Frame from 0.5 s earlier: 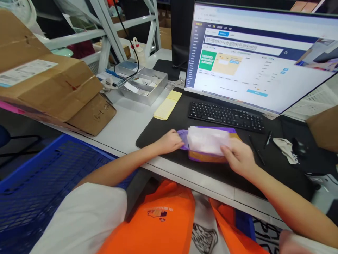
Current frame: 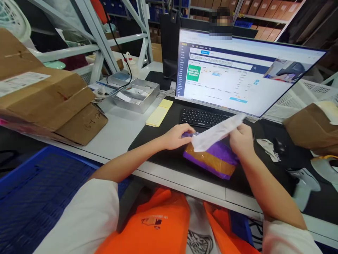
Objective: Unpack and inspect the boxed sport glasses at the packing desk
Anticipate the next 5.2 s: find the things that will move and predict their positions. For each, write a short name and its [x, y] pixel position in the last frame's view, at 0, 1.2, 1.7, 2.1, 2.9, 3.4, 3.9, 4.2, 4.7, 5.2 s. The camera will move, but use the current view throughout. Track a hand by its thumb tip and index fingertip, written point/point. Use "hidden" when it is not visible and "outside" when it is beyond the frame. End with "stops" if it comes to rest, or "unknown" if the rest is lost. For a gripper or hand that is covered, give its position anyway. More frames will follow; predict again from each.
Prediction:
purple plastic mailer bag: [212, 157] [200, 156] [207, 161] stops
frosted white pouch with label: [218, 133] [173, 56] [216, 113] [216, 117] [227, 114] [228, 116] [225, 112] [224, 125] [227, 124] [240, 119]
left hand: [192, 142]/[192, 137] [154, 62]/[160, 64] [205, 87]/[206, 96] [206, 101]/[206, 105] [206, 98]/[211, 97] [203, 100]/[205, 100] [208, 109]/[202, 117] [216, 113]/[213, 114] [217, 115]/[211, 114] [221, 128]/[218, 121]
right hand: [226, 125]/[227, 134] [207, 169]/[202, 149] [218, 121]/[214, 116] [216, 129]/[215, 127] [229, 128]/[227, 127] [230, 126]/[230, 123] [235, 124]/[234, 113] [236, 119]/[233, 107] [232, 121]/[234, 107] [257, 111]/[254, 107]

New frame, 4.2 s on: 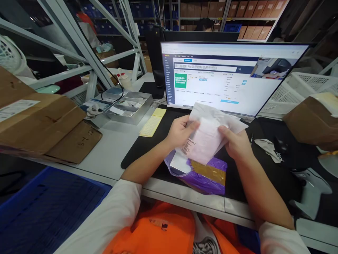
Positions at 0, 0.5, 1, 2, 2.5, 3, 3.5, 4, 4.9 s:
purple plastic mailer bag: [201, 174] [201, 174] [201, 174] [201, 174] [201, 174] [201, 174] [201, 169] [194, 159] [184, 147]
frosted white pouch with label: [209, 133] [211, 132] [224, 125] [212, 111] [221, 114] [257, 140] [226, 153] [222, 165] [222, 165]
silver sport glasses box: [181, 163] [181, 163] [181, 163] [181, 163] [181, 163] [181, 163] [181, 159] [189, 149] [198, 146]
left hand: [199, 121]/[199, 121] [200, 123]/[197, 122] [206, 136]/[205, 128] [198, 121]/[197, 114] [192, 111]/[192, 117] [193, 143]/[191, 143] [177, 175]/[179, 142] [188, 167]/[198, 127] [179, 126]/[176, 118]
right hand: [221, 125]/[219, 113] [217, 128]/[219, 113] [242, 115]/[242, 110] [233, 116]/[233, 107] [242, 115]/[242, 107] [257, 125]/[256, 119] [215, 146]/[213, 143] [205, 144]/[205, 123] [201, 150]/[195, 134]

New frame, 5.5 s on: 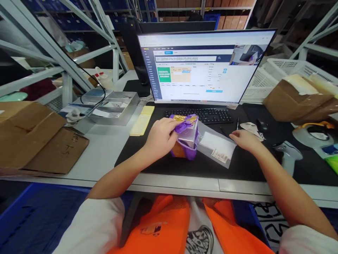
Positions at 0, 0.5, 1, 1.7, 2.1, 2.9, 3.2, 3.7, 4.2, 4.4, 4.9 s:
purple plastic mailer bag: [184, 135] [187, 136] [184, 136] [182, 137] [181, 137] [174, 141] [177, 139] [180, 138] [181, 135] [182, 135] [180, 137]
black utility knife: [224, 133] [228, 135] [242, 137] [192, 152] [189, 152] [190, 150] [192, 148] [194, 151] [193, 151] [194, 152] [194, 153]
left hand: [178, 130]/[184, 126] [183, 145]/[185, 142] [180, 145]/[168, 147] [173, 145]/[172, 152] [172, 148]/[171, 155] [167, 141]/[161, 124] [173, 143]/[178, 124] [175, 143]/[179, 128] [174, 144]/[178, 128] [173, 144]/[178, 128] [169, 139]/[177, 128]
right hand: [231, 135]/[232, 135] [231, 138]/[234, 138] [237, 147]/[232, 134] [205, 162]/[200, 152] [199, 160]/[195, 151] [187, 155]/[192, 155] [188, 152]/[194, 152] stops

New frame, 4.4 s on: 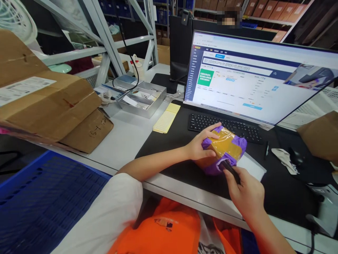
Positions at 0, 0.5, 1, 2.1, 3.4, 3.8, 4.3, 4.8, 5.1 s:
purple plastic mailer bag: [222, 149] [221, 150] [221, 150] [228, 152] [230, 149] [234, 149] [232, 147] [229, 148] [227, 151]
black utility knife: [231, 171] [231, 172] [232, 171] hidden [255, 174] [260, 177] [247, 167] [240, 163] [237, 159]
left hand: [215, 157]/[218, 139] [212, 150]/[218, 139] [214, 153]/[219, 140] [215, 151]/[218, 139] [219, 152]/[222, 133] [240, 172]/[217, 166] [229, 166]/[220, 173] [232, 171]/[223, 176] [217, 162]/[213, 155]

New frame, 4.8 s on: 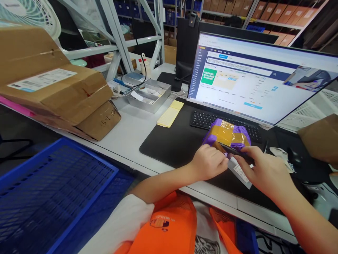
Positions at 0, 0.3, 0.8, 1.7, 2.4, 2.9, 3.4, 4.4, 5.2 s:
purple plastic mailer bag: [226, 139] [223, 140] [225, 140] [226, 144] [231, 145] [214, 141] [206, 148] [177, 126] [193, 143]
silver sport glasses box: hidden hidden hidden hidden [236, 148] [230, 138] [230, 140] [328, 155] [236, 137]
black utility knife: [236, 152] [233, 149] [240, 152] hidden [281, 168] stops
left hand: [228, 159]/[220, 164] [214, 150]/[211, 143] [220, 151]/[225, 126] [218, 153]/[225, 124] [236, 139]/[228, 130] [214, 112]/[213, 115] [208, 138]/[207, 136] [172, 114]/[168, 110] [181, 151]/[180, 127]
right hand: [236, 157]/[243, 152] [232, 154]/[239, 153] [233, 153]/[240, 161] unknown

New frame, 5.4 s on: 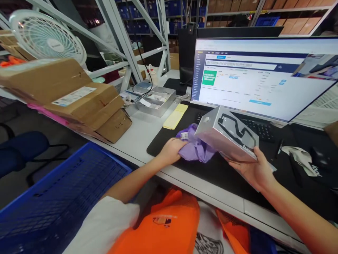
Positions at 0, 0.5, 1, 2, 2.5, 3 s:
purple plastic mailer bag: [196, 145] [150, 126] [146, 120] stops
frosted white pouch with label: [267, 168] [267, 168] [249, 158] [273, 114] [262, 97] [263, 92]
silver sport glasses box: [228, 135] [215, 148] [208, 152] stops
left hand: [182, 153]/[187, 142] [164, 138]/[165, 122] [212, 133]/[208, 137] [223, 98]/[219, 103] [204, 86]/[202, 85] [233, 111]/[239, 115]
right hand: [254, 145]/[237, 149] [236, 151]/[229, 151] [247, 154]/[253, 149] [280, 127]/[279, 129] [258, 131]/[261, 142] [267, 119]/[258, 120]

